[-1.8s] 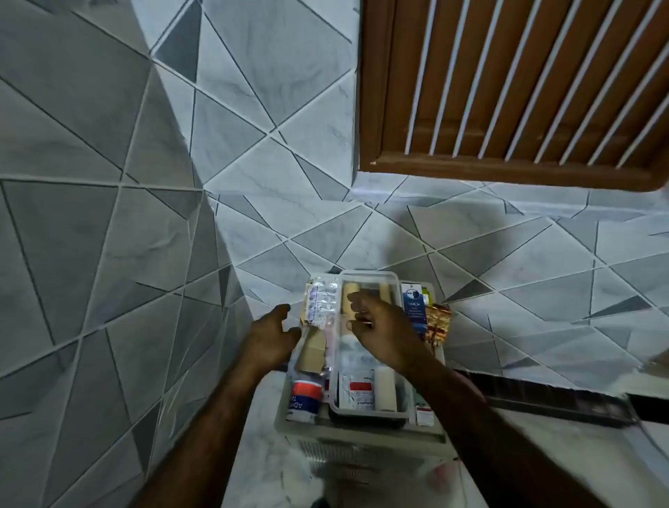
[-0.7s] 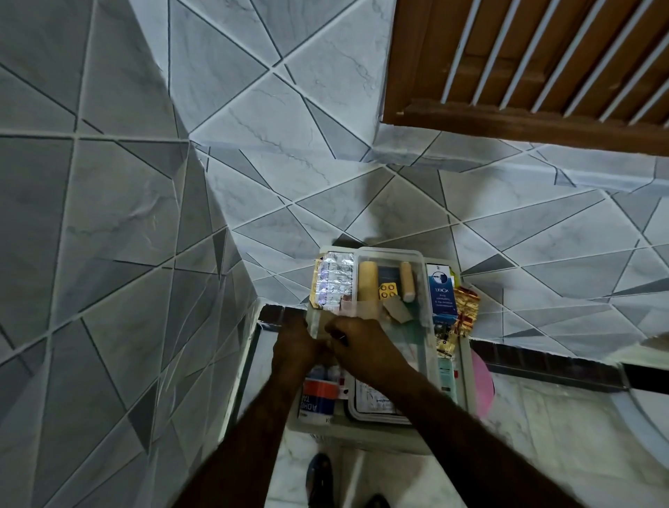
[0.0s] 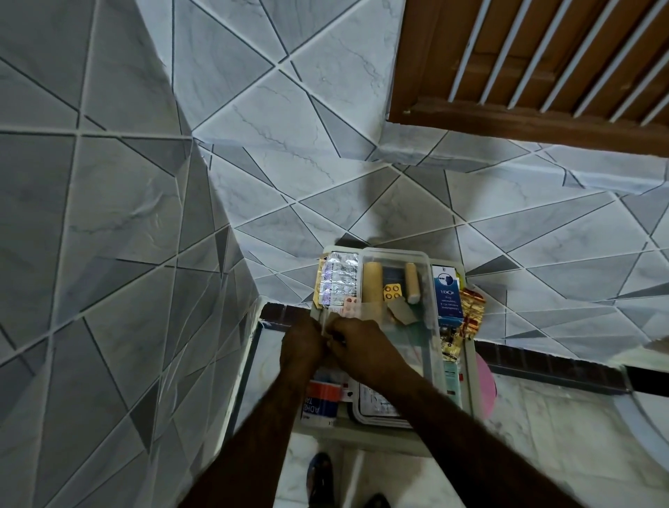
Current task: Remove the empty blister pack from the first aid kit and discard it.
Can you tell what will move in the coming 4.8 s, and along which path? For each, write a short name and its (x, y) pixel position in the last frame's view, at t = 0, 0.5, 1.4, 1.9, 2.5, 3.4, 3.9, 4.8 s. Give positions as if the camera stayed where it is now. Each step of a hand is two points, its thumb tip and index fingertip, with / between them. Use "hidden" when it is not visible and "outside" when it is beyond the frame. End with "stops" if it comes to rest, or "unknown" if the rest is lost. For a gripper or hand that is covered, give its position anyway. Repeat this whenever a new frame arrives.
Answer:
beige empty blister pack: (327, 324) (322, 321) (467, 257) (596, 245) (574, 338) (495, 366) hidden hidden
left hand: (323, 334)/(318, 329) (327, 329)/(323, 330) (477, 253)/(469, 257) (596, 261)/(592, 258) (565, 336)/(571, 337) (495, 367)/(499, 372) (505, 360)/(501, 358) (522, 294)/(513, 261)
right hand: (329, 334)/(326, 333) (328, 333)/(323, 332) (466, 276)/(463, 266) (597, 265)/(584, 263) (575, 348)/(564, 341) (499, 376)/(489, 375) (525, 370)/(518, 368) (542, 300)/(535, 272)

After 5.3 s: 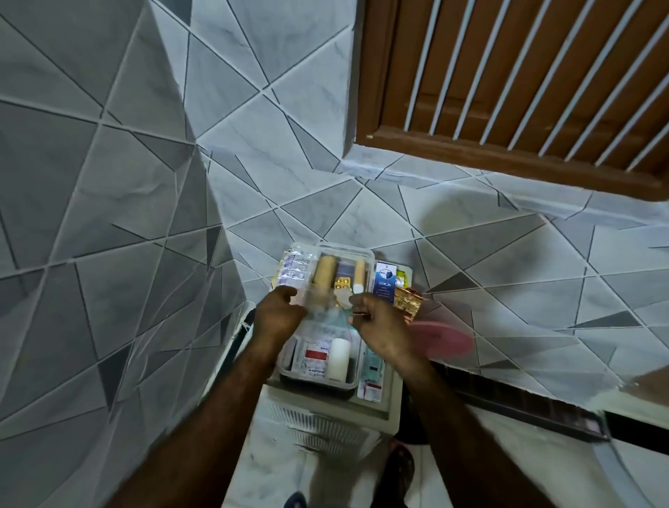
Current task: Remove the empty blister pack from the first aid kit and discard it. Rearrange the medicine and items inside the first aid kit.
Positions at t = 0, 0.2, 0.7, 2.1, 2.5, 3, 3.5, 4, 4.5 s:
grey empty blister pack: (343, 299) (343, 299) (342, 296) (475, 335) (451, 363) (446, 374) hidden hidden hidden
left hand: (309, 309)/(298, 291) (306, 310)/(288, 301) (295, 303)/(294, 297) (475, 316)/(473, 321) (445, 352)/(445, 354) (432, 367)/(431, 364) (461, 353)/(459, 349) (446, 300)/(454, 288) (315, 277)/(323, 262)
right hand: (352, 318)/(349, 299) (342, 327)/(338, 313) (334, 325)/(339, 318) (482, 332)/(479, 328) (467, 376)/(469, 380) (445, 384)/(444, 384) (464, 365)/(458, 357) (454, 314)/(453, 300) (390, 290)/(390, 272)

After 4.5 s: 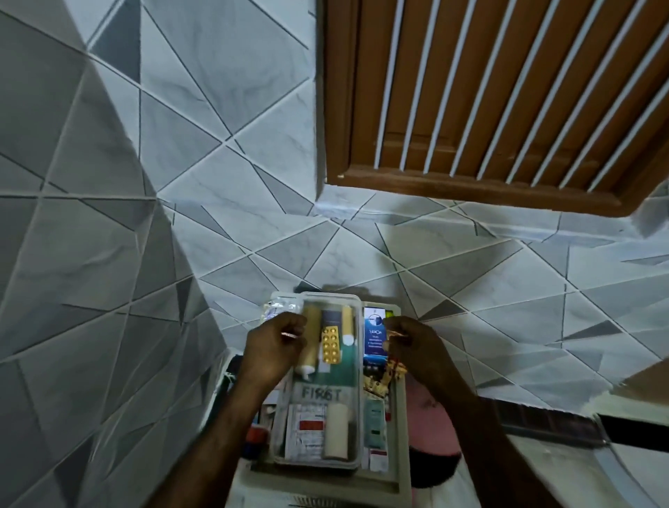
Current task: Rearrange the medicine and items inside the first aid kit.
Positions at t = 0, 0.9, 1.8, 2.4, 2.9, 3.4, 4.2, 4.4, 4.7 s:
blue and white medicine box: (375, 336) (373, 337) (371, 337) (375, 332) (358, 307) (332, 326) stops
red and blue adhesive tape roll: (256, 440) (254, 430) (255, 435) (254, 437) (259, 385) (314, 385) (330, 374) (335, 367) (342, 374)
left hand: (302, 342)/(309, 325) (244, 478)/(273, 390) (243, 458)/(270, 408) (246, 464)/(269, 409) (256, 413)/(270, 357) (315, 403)/(319, 354) (327, 391)/(328, 345) (332, 386)/(332, 343) (341, 389)/(341, 346)
right hand: (384, 346)/(381, 325) (377, 367)/(367, 319) (371, 365)/(365, 321) (374, 359)/(372, 316) (355, 339)/(354, 291) (332, 357)/(326, 310) (322, 342)/(326, 306) (329, 314)/(335, 291) (340, 316)/(346, 298)

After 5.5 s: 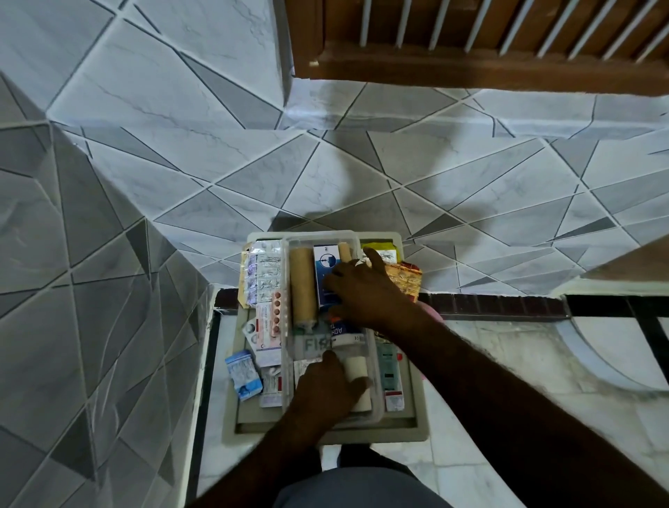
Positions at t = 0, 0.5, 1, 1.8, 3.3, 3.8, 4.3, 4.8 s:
small white pill blister pack: hidden hidden (374, 294) (374, 288) (343, 305) (320, 349) (319, 354) (319, 354)
pink blister strip with red pills: (276, 315) (276, 315) (276, 315) (276, 315) (274, 321) (306, 351) (302, 358) (302, 358)
left hand: (372, 376)/(340, 361) (364, 368)/(340, 358) (267, 308)/(267, 307) (267, 341)/(250, 335) (273, 342)/(273, 349) (306, 358)/(298, 363) (245, 346)/(242, 350) (278, 330)/(257, 332)
right hand: (327, 309)/(327, 285) (326, 293)/(326, 282) (400, 289)/(403, 280) (366, 296)/(381, 294) (354, 314)/(362, 307) (320, 360)/(323, 357) (404, 334)/(402, 332) (377, 366)/(400, 351)

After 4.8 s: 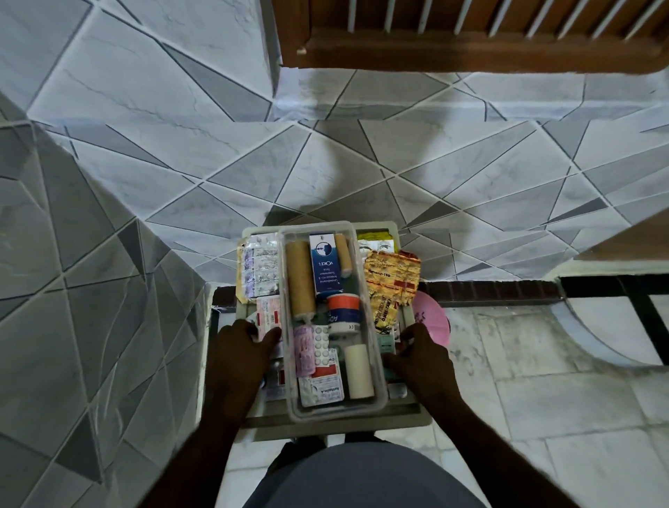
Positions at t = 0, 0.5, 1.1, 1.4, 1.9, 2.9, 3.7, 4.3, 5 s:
pink and white medicine strip: (269, 317) (268, 325) (289, 330) (308, 348) (311, 357) (313, 359) (313, 359) hidden hidden
green blister strip: (388, 351) (387, 349) (362, 329) (335, 347) (322, 349) (333, 358) stops
small blue packet: (236, 378) (236, 378) (236, 378) (236, 378) (236, 378) (241, 367) (236, 365) (299, 368) (314, 379)
small gold foil blister pack: (384, 312) (384, 312) (384, 312) (384, 312) (384, 312) (382, 308) (383, 307) (325, 319) (308, 331)
left hand: (278, 324)/(257, 327) (264, 324)/(260, 332) (279, 339)/(279, 337) (304, 349)/(300, 348) (311, 359)/(310, 348) (254, 363)/(222, 350) (239, 360)/(229, 347) (303, 360)/(301, 337) (307, 357)/(309, 346)
right hand: (378, 354)/(400, 339) (382, 356)/(392, 347) (369, 326)/(374, 320) (338, 346)/(340, 337) (332, 357)/(328, 348) (375, 312)/(394, 308) (394, 309)/(394, 308) (340, 319)/(341, 305) (322, 325)/(319, 320)

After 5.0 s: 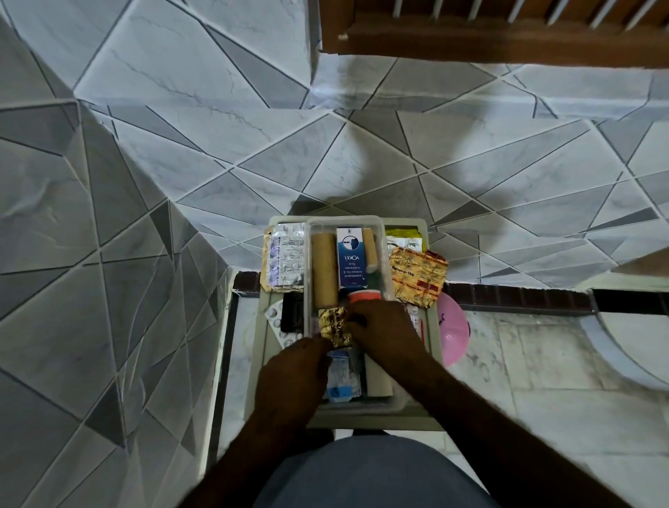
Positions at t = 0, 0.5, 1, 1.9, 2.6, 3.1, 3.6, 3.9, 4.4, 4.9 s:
black blister strip: (293, 312) (293, 312) (294, 309) (304, 312) (330, 329) (325, 334) stops
long silver and red medicine strip: (415, 322) (415, 322) (415, 326) (416, 313) (355, 361) (350, 365) stops
silver blister pack with round white pills: (279, 325) (279, 325) (279, 325) (279, 325) (279, 325) (294, 334) (290, 328) stops
left hand: (329, 351)/(332, 340) (289, 313)/(281, 315) (295, 312)/(284, 321) (292, 323)/(291, 318) (326, 333)/(331, 306) (281, 322)/(280, 318) (298, 338)/(271, 347) (300, 345)/(269, 336) (301, 347)/(272, 333) (303, 346)/(278, 335)
right hand: (346, 321)/(343, 315) (429, 313)/(428, 320) (399, 326)/(417, 322) (424, 306)/(428, 308) (369, 350)/(370, 347) (424, 314)/(421, 317) (397, 325)/(417, 328) (398, 328)/(420, 326) (398, 320)/(416, 326) (403, 317)/(414, 323)

